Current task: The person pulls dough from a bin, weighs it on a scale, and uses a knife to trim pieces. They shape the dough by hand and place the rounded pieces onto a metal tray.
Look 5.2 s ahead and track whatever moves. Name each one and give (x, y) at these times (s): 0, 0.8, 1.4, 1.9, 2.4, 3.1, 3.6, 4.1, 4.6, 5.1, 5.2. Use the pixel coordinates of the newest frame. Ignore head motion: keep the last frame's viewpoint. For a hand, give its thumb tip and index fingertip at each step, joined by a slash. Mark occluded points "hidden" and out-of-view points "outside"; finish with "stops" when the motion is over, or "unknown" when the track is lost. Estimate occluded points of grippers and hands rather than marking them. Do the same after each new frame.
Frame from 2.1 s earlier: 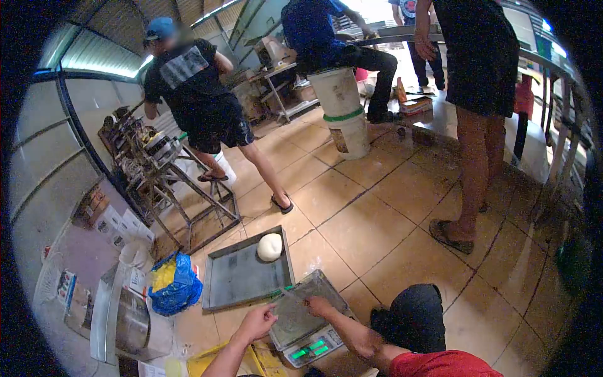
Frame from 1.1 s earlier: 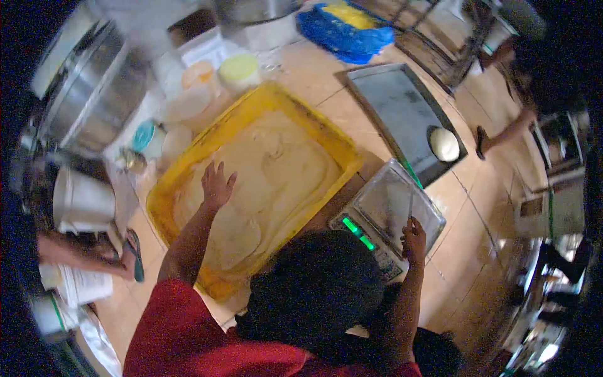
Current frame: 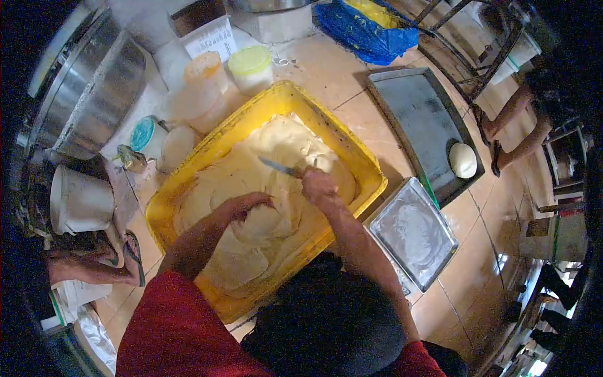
wooden-handled knife: (285, 169) (327, 238) (490, 272) (472, 262) (436, 221) (427, 237) (450, 248) (436, 260) (433, 276) stops
piece of pale dough: (261, 217) (306, 124) (400, 217) (400, 217) (400, 217) (417, 228) (422, 236) (417, 231) (417, 222) (572, 265) (534, 253)
left hand: (262, 217)/(272, 203) (421, 147)/(411, 92) (491, 262)/(498, 219) (416, 163)/(411, 133) (329, 174)/(325, 157) (414, 221)/(415, 217) (328, 182)/(315, 155) (421, 258)/(436, 246) (426, 234)/(428, 231) (576, 229)/(584, 224) (555, 218)/(561, 216)
right hand: (311, 180)/(303, 169) (339, 250)/(328, 239) (473, 277)/(480, 267) (458, 267)/(464, 256) (427, 238)/(432, 227) (421, 245)/(420, 239) (434, 263)/(439, 251) (425, 269)/(428, 264) (397, 249)/(402, 237) (497, 246)/(484, 217) (528, 267)/(517, 227)

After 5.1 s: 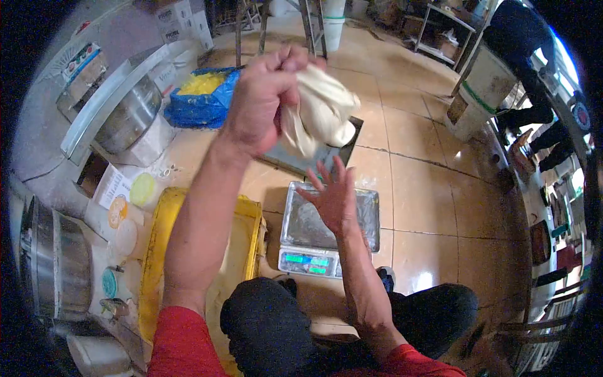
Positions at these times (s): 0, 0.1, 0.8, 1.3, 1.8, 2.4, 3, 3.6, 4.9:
piece of pale dough: (318, 108) (322, 147) (296, 179) (318, 203) (321, 217) (316, 215) (348, 171) (335, 212) (323, 228)
left hand: (295, 89)/(302, 73) (286, 112)/(298, 100) (259, 156)/(281, 159) (278, 171)/(305, 179) (298, 183)/(317, 194) (320, 192)/(318, 191) (364, 169)/(356, 136) (349, 155)/(343, 175) (270, 218)/(269, 215)
right hand: (343, 171)/(324, 162) (365, 155)/(331, 143) (327, 151)/(339, 133) (339, 183)/(321, 185) (338, 207)/(323, 201) (316, 209)/(326, 199) (359, 187)/(368, 175) (343, 185)/(355, 188) (299, 215)/(308, 202)

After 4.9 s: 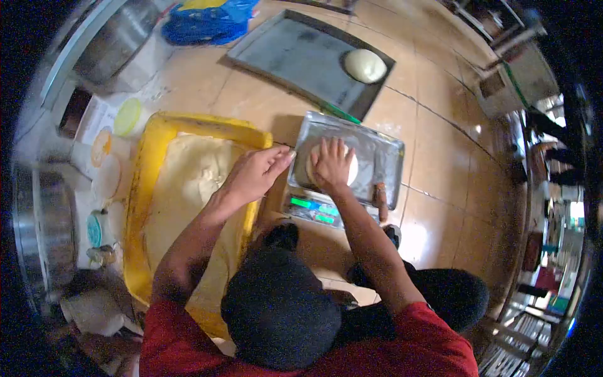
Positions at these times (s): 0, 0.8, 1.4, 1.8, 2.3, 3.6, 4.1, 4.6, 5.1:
wooden-handled knife: (379, 188) (379, 188) (379, 188) (379, 188) (379, 188) (285, 146) (208, 211) (201, 240) (235, 182)
piece of pale dough: (333, 168) (335, 165) (332, 171) (337, 158) (333, 43) stops
piece of pale dough: hidden hidden hidden hidden hidden hidden (201, 263) (161, 274) (141, 128)
left hand: (286, 158)/(284, 153) (259, 122)/(272, 127) (322, 144)/(323, 150) (302, 128)/(320, 139) (279, 123)/(297, 129) (203, 273)/(175, 234) (189, 255)/(189, 246) (134, 282)/(141, 264) (92, 115)/(108, 91)
right hand: (315, 153)/(328, 139) (307, 148)/(308, 135) (343, 143)/(343, 154) (342, 134)/(339, 131) (366, 84)/(362, 85) (296, 165)/(296, 150) (228, 204)/(217, 201) (213, 236)/(205, 236) (262, 195)/(250, 184)

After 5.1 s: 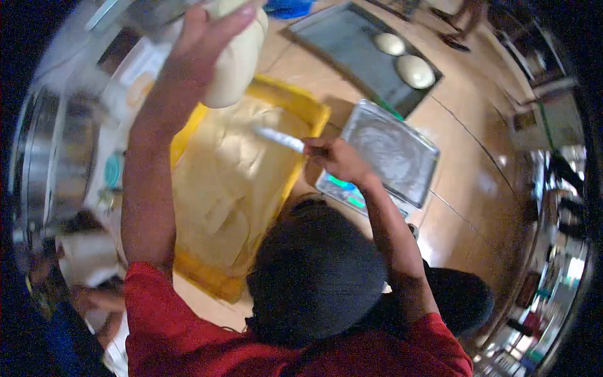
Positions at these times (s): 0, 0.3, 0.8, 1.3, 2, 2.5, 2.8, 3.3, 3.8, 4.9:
wooden-handled knife: (290, 142) (430, 134) (429, 149) (414, 162) (420, 184) stops
piece of pale dough: (234, 55) (358, 126) (396, 155) (398, 154) (385, 147) (487, 103) (440, 121) (418, 124) (402, 131) (281, 93)
left hand: (226, 5)/(219, 5) (420, 110)/(378, 81) (423, 85)/(405, 57) (384, 150)/(387, 130) (402, 166)/(405, 164) (471, 85)/(478, 82) (426, 87)/(424, 93) (397, 76)/(404, 95) (400, 82)/(408, 103) (242, 71)/(269, 67)
right hand: (315, 160)/(305, 147) (426, 162)/(429, 148) (427, 173)/(431, 160) (420, 180)/(420, 174) (393, 181)/(398, 175) (449, 137)/(422, 121) (452, 106)/(443, 102) (456, 116)/(431, 111) (438, 121)/(413, 114) (303, 148)/(308, 140)

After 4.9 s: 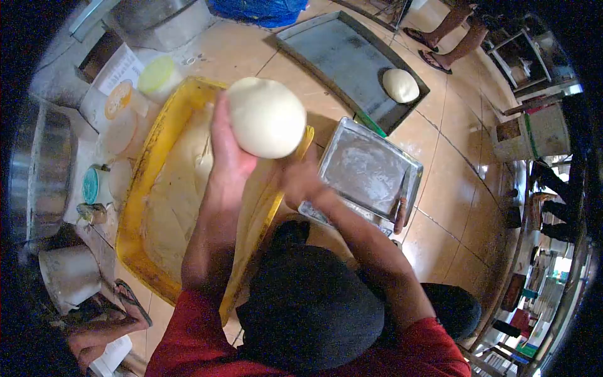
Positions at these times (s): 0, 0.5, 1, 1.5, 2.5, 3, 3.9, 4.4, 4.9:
piece of pale dough: (265, 118) (267, 125) (373, 127) (416, 170) (461, 179) (429, 212) (390, 182) (364, 173) (360, 181)
left hand: (223, 95)/(252, 89) (224, 99)/(258, 93) (371, 85)/(395, 96) (427, 144)/(407, 132) (541, 181)/(515, 139) (530, 170)/(494, 178) (381, 196)/(368, 171) (359, 153)/(352, 151) (355, 159)/(354, 166)
right hand: (286, 173)/(291, 163) (295, 180)/(304, 177) (423, 138)/(423, 111) (456, 169)/(433, 163) (513, 218)/(517, 191) (509, 213)/(504, 232) (509, 165)/(498, 166) (368, 145)/(370, 146) (359, 178)/(363, 172)

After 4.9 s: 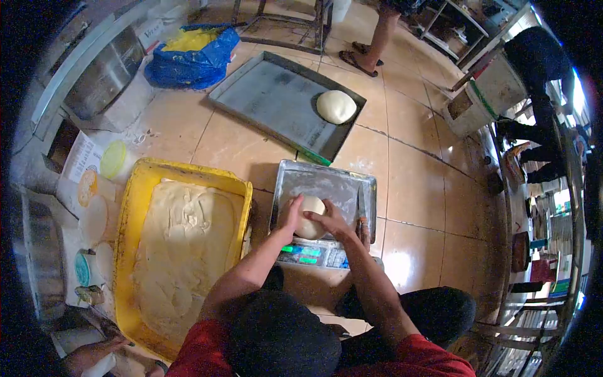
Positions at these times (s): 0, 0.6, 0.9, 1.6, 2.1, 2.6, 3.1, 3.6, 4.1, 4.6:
wooden-handled knife: (362, 219) (362, 219) (362, 219) (362, 219) (362, 219) (362, 219) (362, 219) (346, 220) (335, 193) (214, 211)
piece of pale dough: (309, 217) (312, 219) (325, 99) (280, 91) stops
rectangular metal baking tray: (286, 106) (286, 106) (286, 106) (287, 105) (287, 107) (279, 109) (272, 115) stops
left hand: (300, 197)/(304, 203) (297, 190)/(297, 194) (269, 170)/(268, 173) (239, 168)/(252, 165) (215, 160)/(228, 154) (205, 158)/(217, 152) (156, 185)/(163, 180) (221, 246)/(198, 214) (245, 232)/(237, 200) (241, 212)/(233, 195)
right hand: (304, 215)/(311, 206) (317, 209)/(316, 205) (345, 101)/(331, 98) (340, 162)/(345, 158) (333, 150)/(340, 148) (340, 147)/(343, 143) (354, 144)/(358, 135) (352, 224)/(363, 218) (348, 217)/(350, 199) (234, 216)/(236, 199)

